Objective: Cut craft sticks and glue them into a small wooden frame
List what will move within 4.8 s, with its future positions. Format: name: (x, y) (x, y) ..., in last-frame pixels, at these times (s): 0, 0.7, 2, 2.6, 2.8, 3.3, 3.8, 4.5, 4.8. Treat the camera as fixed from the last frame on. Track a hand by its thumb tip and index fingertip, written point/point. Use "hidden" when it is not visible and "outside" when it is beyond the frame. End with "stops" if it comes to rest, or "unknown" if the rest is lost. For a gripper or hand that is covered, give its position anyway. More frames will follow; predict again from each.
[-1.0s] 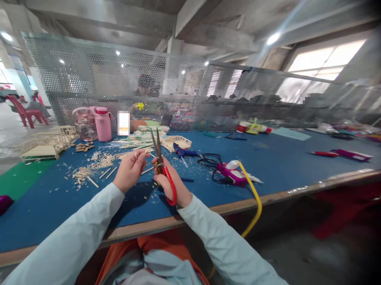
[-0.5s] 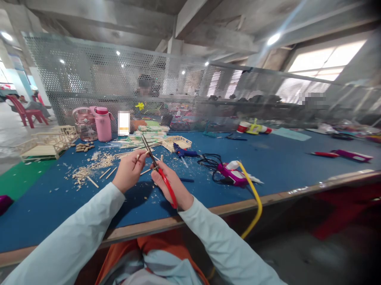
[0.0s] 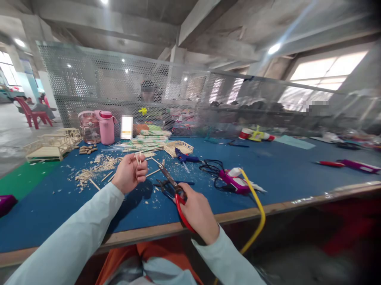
scissors with red and yellow handles: (177, 192) (167, 159) (167, 153) (165, 153) (164, 155) (170, 152) (167, 154) (167, 154) (163, 155)
short wooden stick pieces: (139, 159) (152, 160) (152, 159) (152, 161) (152, 165) (154, 163) (152, 159) stops
left hand: (140, 155)/(142, 159) (156, 163)/(152, 168) (155, 165)/(156, 167) (156, 165)/(155, 170) (157, 165)/(154, 174) (155, 165)/(155, 169) (155, 164)/(151, 156) (154, 163)/(152, 163) (151, 162)/(151, 161)
right hand: (180, 199)/(176, 188) (157, 164)/(159, 152) (157, 156)/(158, 148) (153, 157)/(157, 150) (152, 160)/(156, 150) (156, 155)/(161, 147) (153, 158)/(159, 150) (157, 154)/(159, 149) (154, 156)/(154, 152)

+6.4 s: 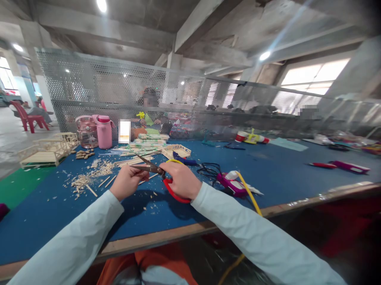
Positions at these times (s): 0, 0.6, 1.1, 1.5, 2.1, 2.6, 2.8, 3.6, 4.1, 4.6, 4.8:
scissors with red and yellow handles: (164, 174) (164, 177) (163, 169) (163, 171) (162, 172) (165, 175) (189, 176) (211, 193) stops
short wooden stick pieces: hidden hidden (149, 165) (149, 166) (150, 167) (150, 168) (142, 159) (132, 174) (136, 165) (135, 178) (138, 180)
left hand: (150, 172)/(150, 178) (149, 175)/(151, 181) (153, 167)/(152, 170) (153, 170)/(152, 169) (154, 173)/(151, 181) (154, 171)/(153, 175) (143, 162)/(145, 162) (134, 176)/(132, 178) (137, 168)/(141, 166) (138, 178)/(135, 176) (138, 181)/(137, 179)
right hand: (166, 178)/(158, 172) (166, 181)/(157, 173) (165, 171)/(157, 164) (163, 175)/(156, 165) (164, 176)/(157, 167) (164, 176)/(158, 173) (183, 180)/(183, 174) (176, 186)/(171, 182) (135, 167)/(132, 167) (142, 178)/(143, 176) (140, 181)/(139, 179)

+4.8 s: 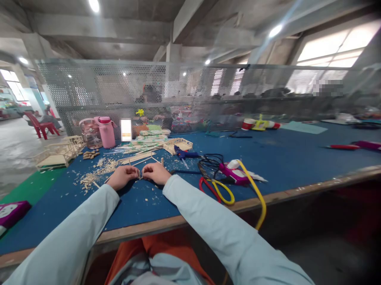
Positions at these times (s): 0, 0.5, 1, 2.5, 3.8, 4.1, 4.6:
right hand: (142, 175)/(142, 174) (140, 176)/(140, 176) (141, 177)/(140, 176) (141, 177)/(140, 177) (151, 176)/(153, 179) (182, 183)/(180, 183) (151, 171)/(152, 173)

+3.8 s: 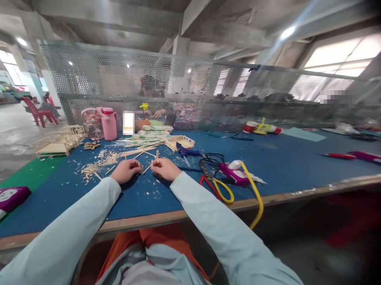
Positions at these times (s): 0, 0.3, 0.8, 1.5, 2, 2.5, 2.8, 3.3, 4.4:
small square stick frame: (146, 161) (145, 161) (145, 161) (145, 161) (145, 159) (146, 163) (148, 170) (145, 163) (152, 163)
left hand: (141, 169)/(141, 171) (139, 168)/(138, 169) (141, 169)/(141, 170) (145, 169)/(144, 170) (142, 168)/(142, 169) (140, 162)/(139, 162) (130, 152)/(129, 153) (125, 149)/(125, 150) (144, 173)/(143, 174)
right hand: (152, 172)/(154, 174) (183, 181)/(181, 181) (153, 166)/(153, 169) (147, 166)/(147, 169) (146, 167)/(145, 168) (149, 166)/(148, 167) (152, 169)/(152, 171) (150, 165)/(152, 166) (144, 173)/(143, 173)

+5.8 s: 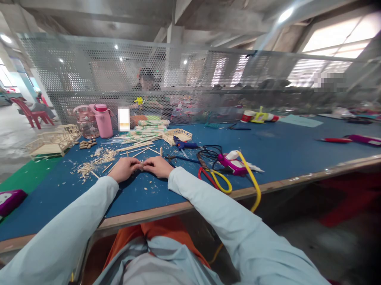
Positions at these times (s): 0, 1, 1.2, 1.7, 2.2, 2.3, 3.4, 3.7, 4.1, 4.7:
scissors with red and yellow handles: (207, 172) (207, 172) (207, 172) (207, 172) (206, 170) (208, 172) (157, 166) (158, 167) (159, 168) (156, 167)
short wooden stick pieces: (142, 165) (141, 155) (143, 153) (146, 159) (147, 145) (147, 144) (148, 152) stops
left hand: (142, 165)/(141, 168) (140, 151)/(141, 151) (141, 152)/(142, 153) (149, 160)/(147, 164) (151, 147)/(149, 151) (151, 146)/(149, 151) (149, 153)/(148, 158) stops
right hand: (143, 167)/(143, 170) (144, 155)/(145, 166) (146, 153)/(148, 163) (160, 158)/(163, 162) (207, 176)/(209, 167) (212, 178)/(212, 167) (154, 170)/(150, 164) (154, 172)/(150, 166) (152, 172)/(153, 173) (152, 173)/(149, 166)

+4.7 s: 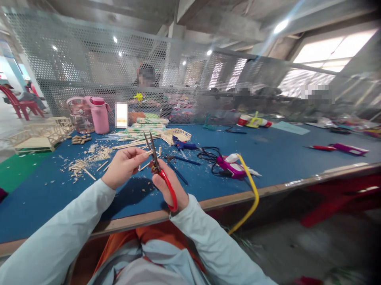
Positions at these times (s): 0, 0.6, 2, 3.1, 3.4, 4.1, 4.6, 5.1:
scissors with red and yellow handles: (158, 169) (158, 168) (162, 166) (176, 145) (168, 151) stops
short wooden stick pieces: (149, 152) (149, 152) (152, 157) (150, 154) (151, 159) (150, 161) (151, 167) (149, 161)
left hand: (151, 154)/(148, 159) (150, 154)/(148, 157) (153, 158)/(151, 164) (147, 152)/(149, 162) (151, 161)/(153, 161) (152, 168)/(149, 169) (152, 171)/(151, 173) (157, 168)/(152, 153)
right hand: (153, 175)/(149, 167) (153, 176)/(147, 164) (154, 167)/(154, 166) (158, 150)/(165, 142) (152, 156)/(158, 147) stops

